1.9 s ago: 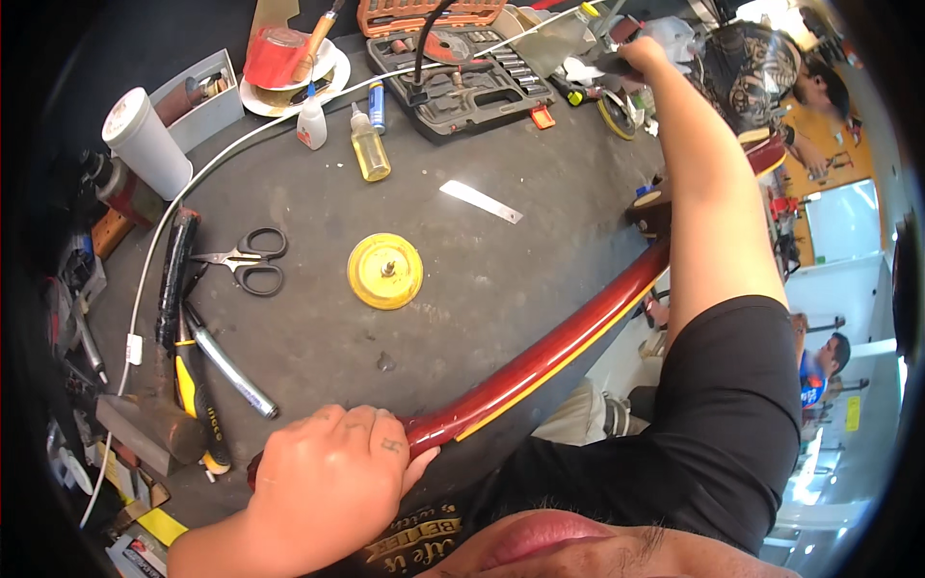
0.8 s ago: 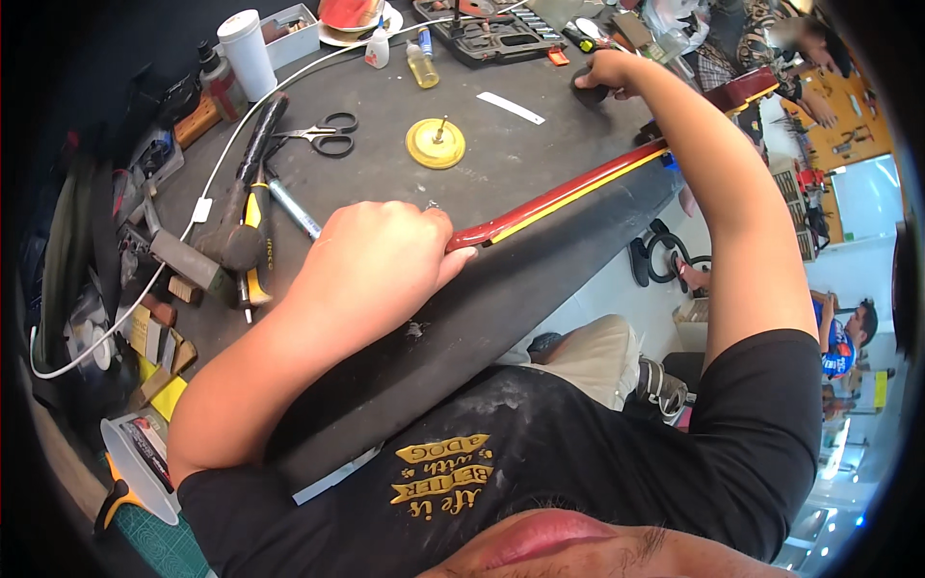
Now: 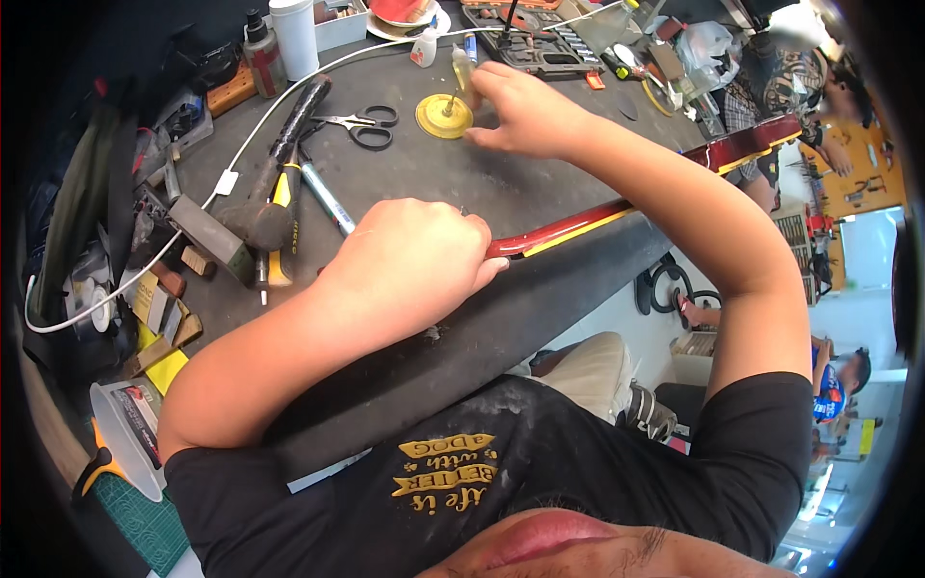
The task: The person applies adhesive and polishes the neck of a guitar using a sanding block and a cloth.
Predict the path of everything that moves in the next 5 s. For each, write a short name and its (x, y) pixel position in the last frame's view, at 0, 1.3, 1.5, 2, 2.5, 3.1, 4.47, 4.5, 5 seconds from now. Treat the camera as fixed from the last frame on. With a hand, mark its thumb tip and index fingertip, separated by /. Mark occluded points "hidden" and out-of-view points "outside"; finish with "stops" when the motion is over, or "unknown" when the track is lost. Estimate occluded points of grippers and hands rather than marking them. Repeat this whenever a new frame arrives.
yellow round sanding pad with spindle: (444, 116) (473, 135) (459, 132) (503, 120) (499, 114) (499, 114) (499, 114) (499, 114) (508, 116)
red guitar with yellow-taped neck: (581, 224) (587, 220) (577, 221) (592, 218) (600, 217) (592, 215) (586, 224) (585, 224) (576, 224)
dark sanding disc with cream backing: hidden (481, 129) (467, 118) (510, 91) (570, 77) (571, 99) stops
gray sanding disc with white backing: hidden hidden hidden (601, 132) (601, 132) (596, 134) (467, 152) stops
right hand: (471, 126)/(476, 106) (475, 118)/(477, 110) (481, 113)/(493, 102) (520, 60)/(527, 68) (593, 74)/(611, 77) (590, 123)/(612, 124) (488, 164)/(478, 141) (497, 157)/(491, 137) (524, 109)/(527, 99)

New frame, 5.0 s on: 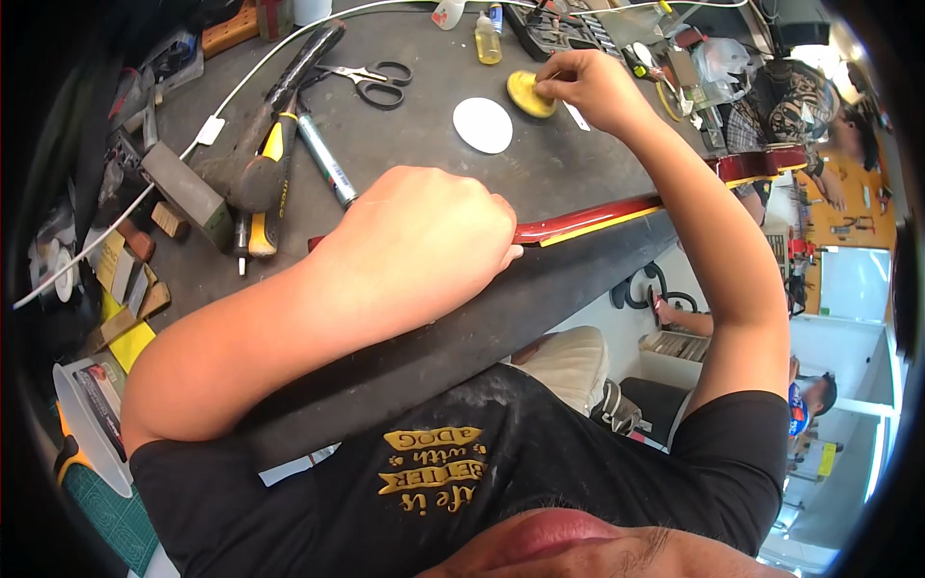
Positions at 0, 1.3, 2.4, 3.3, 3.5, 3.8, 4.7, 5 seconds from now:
yellow round sanding pad with spindle: (530, 94) (480, 124) (507, 102) (620, 306) (675, 278) (631, 259) (600, 255) (586, 261)
red guitar with yellow-taped neck: (596, 218) (586, 222) (607, 223) (611, 209) (608, 215) (638, 208) (579, 219) (607, 213)
left hand: (504, 255)/(461, 236) (500, 258)/(460, 238) (518, 255)/(474, 238) (483, 241)/(437, 221) (483, 244)/(436, 224) (485, 247)/(443, 226) (478, 250)/(441, 226) (477, 250)/(442, 227)
right hand: (542, 89)/(545, 80) (496, 118)/(501, 102) (541, 102)/(525, 70) (589, 294)/(596, 287) (650, 263)/(656, 249) (598, 236)/(600, 223) (605, 250)/(594, 237) (599, 247)/(587, 236)

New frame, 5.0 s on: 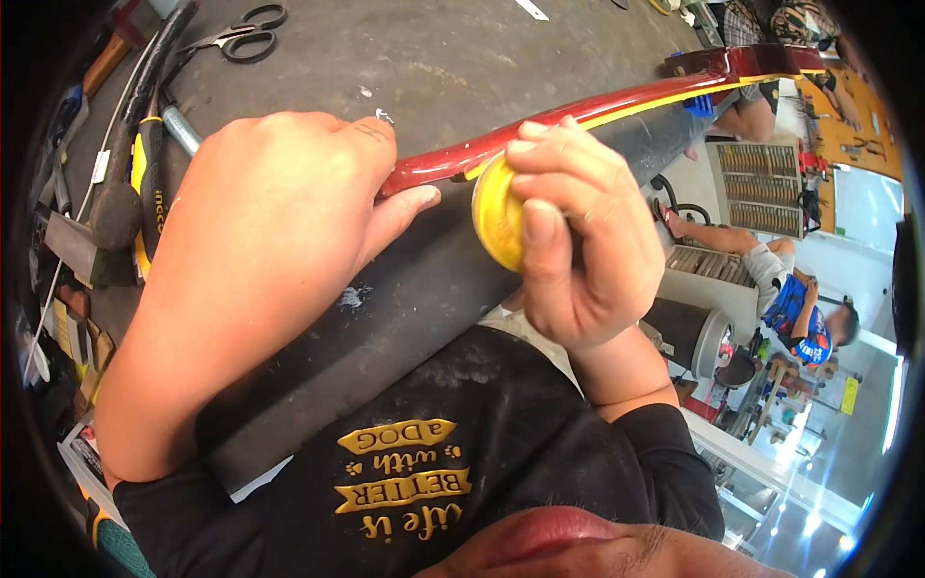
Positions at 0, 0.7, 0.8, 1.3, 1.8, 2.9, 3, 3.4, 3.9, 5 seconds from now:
yellow round sanding pad with spindle: (500, 212) (488, 212) (545, 164) (497, 191) (478, 197) (475, 209) (521, 162) (508, 173) (527, 168) (524, 168)
red guitar with yellow-taped neck: (578, 114) (577, 113) (523, 131) (592, 108) (584, 107) (582, 112) (625, 97) (614, 101) (622, 99) (624, 97)
right hand: (568, 167)/(549, 152) (561, 164)/(540, 146) (567, 159)/(548, 140) (555, 155)/(536, 138) (537, 157)/(521, 144) (537, 160)/(523, 144) (544, 156)/(527, 141) (539, 163)/(520, 146) stops

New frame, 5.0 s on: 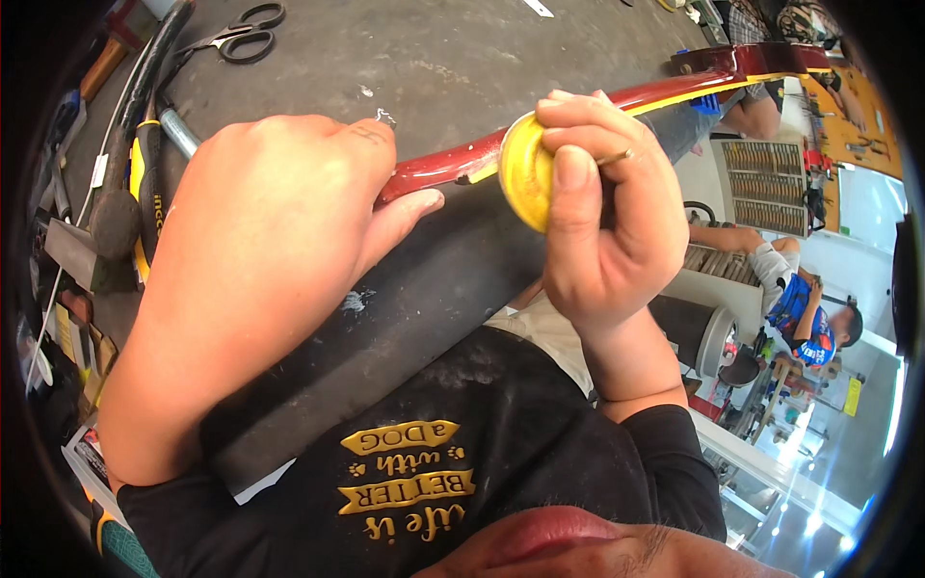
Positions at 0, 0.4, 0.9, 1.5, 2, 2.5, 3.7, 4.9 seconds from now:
yellow round sanding pad with spindle: (528, 172) (503, 188) (523, 172) (491, 198) (533, 173) (535, 183) (425, 343) (434, 333)
red guitar with yellow-taped neck: (630, 97) (614, 103) (626, 100) (603, 108) (630, 100) (626, 102) (591, 114) (613, 102)
left hand: (396, 206)/(332, 186) (394, 206)/(332, 186) (396, 206)/(334, 186) (394, 203)/(333, 184) (398, 203)/(335, 183) (393, 203)/(333, 185) (395, 202)/(332, 187) (374, 210)/(334, 189)
right hand: (544, 170)/(530, 152) (535, 176)/(523, 154) (535, 175)/(522, 157) (536, 171)/(520, 150) (539, 177)/(524, 160) (547, 184)/(532, 166) (470, 317)/(460, 311) (447, 367)/(437, 335)

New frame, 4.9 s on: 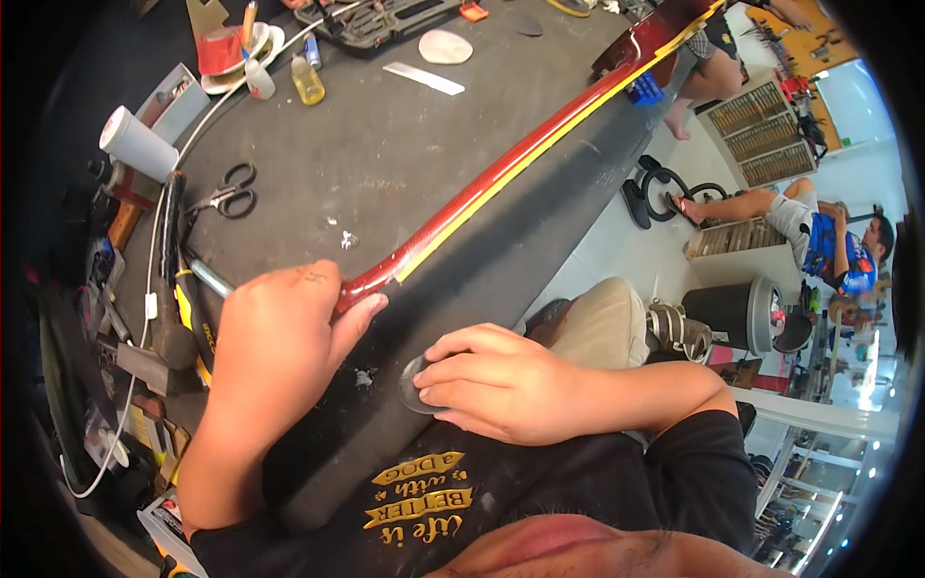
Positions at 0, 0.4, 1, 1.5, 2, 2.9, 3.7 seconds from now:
yellow round sanding pad with spindle: (419, 387) (403, 382) (431, 391) (449, 411) (436, 412) (375, 415) (375, 415)
red guitar with yellow-taped neck: (523, 156) (520, 162) (516, 167) (519, 166) (519, 168) (524, 165) (502, 189)
gray sanding disc with white backing: (419, 386) (407, 384) (437, 389) (464, 407) (472, 402) hidden outside
left hand: (362, 306)/(330, 298) (370, 309)/(332, 302) (379, 307)/(331, 307) (383, 309)/(331, 311) (384, 311)/(331, 313) (382, 307)/(333, 309) (395, 329)/(351, 323)
right hand: (450, 413)/(428, 389) (442, 411)/(430, 392) (453, 400)/(408, 369) (461, 413)/(448, 370) (472, 412)/(467, 396) outside outside

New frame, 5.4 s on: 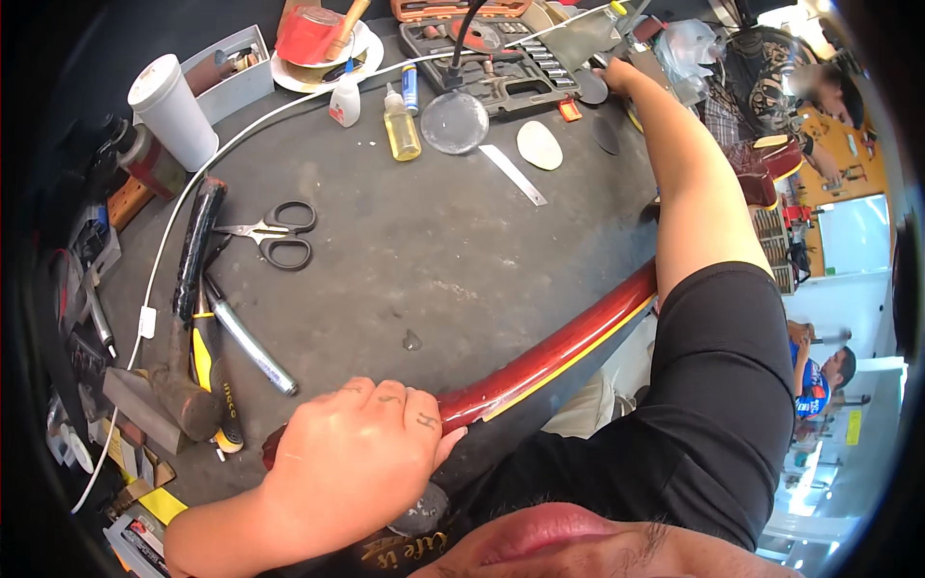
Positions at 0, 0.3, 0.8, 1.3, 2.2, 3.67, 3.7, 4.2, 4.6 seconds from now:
red guitar with yellow-taped neck: (575, 340) (569, 336) (565, 331) (579, 353) (575, 351) (557, 318) (555, 318) (546, 326) (541, 329)
gray sanding disc with white backing: hidden hidden hidden hidden hidden (582, 375) (544, 395) (541, 383) (541, 383)
left hand: (440, 442)/(402, 431) (437, 442)/(400, 430) (429, 438)/(395, 424) (438, 437)/(403, 421) (442, 450)/(403, 433) (422, 403)/(374, 398) (421, 403)/(373, 398) (423, 399)/(375, 392) (426, 395)/(377, 390)
right hand: (592, 71)/(607, 73) (588, 71)/(602, 77) (583, 68)/(598, 71) (582, 72)/(581, 67) (615, 50)/(625, 57) (603, 389)/(614, 376) (565, 409)/(571, 392) (553, 367)/(582, 345) (434, 526)/(415, 525)

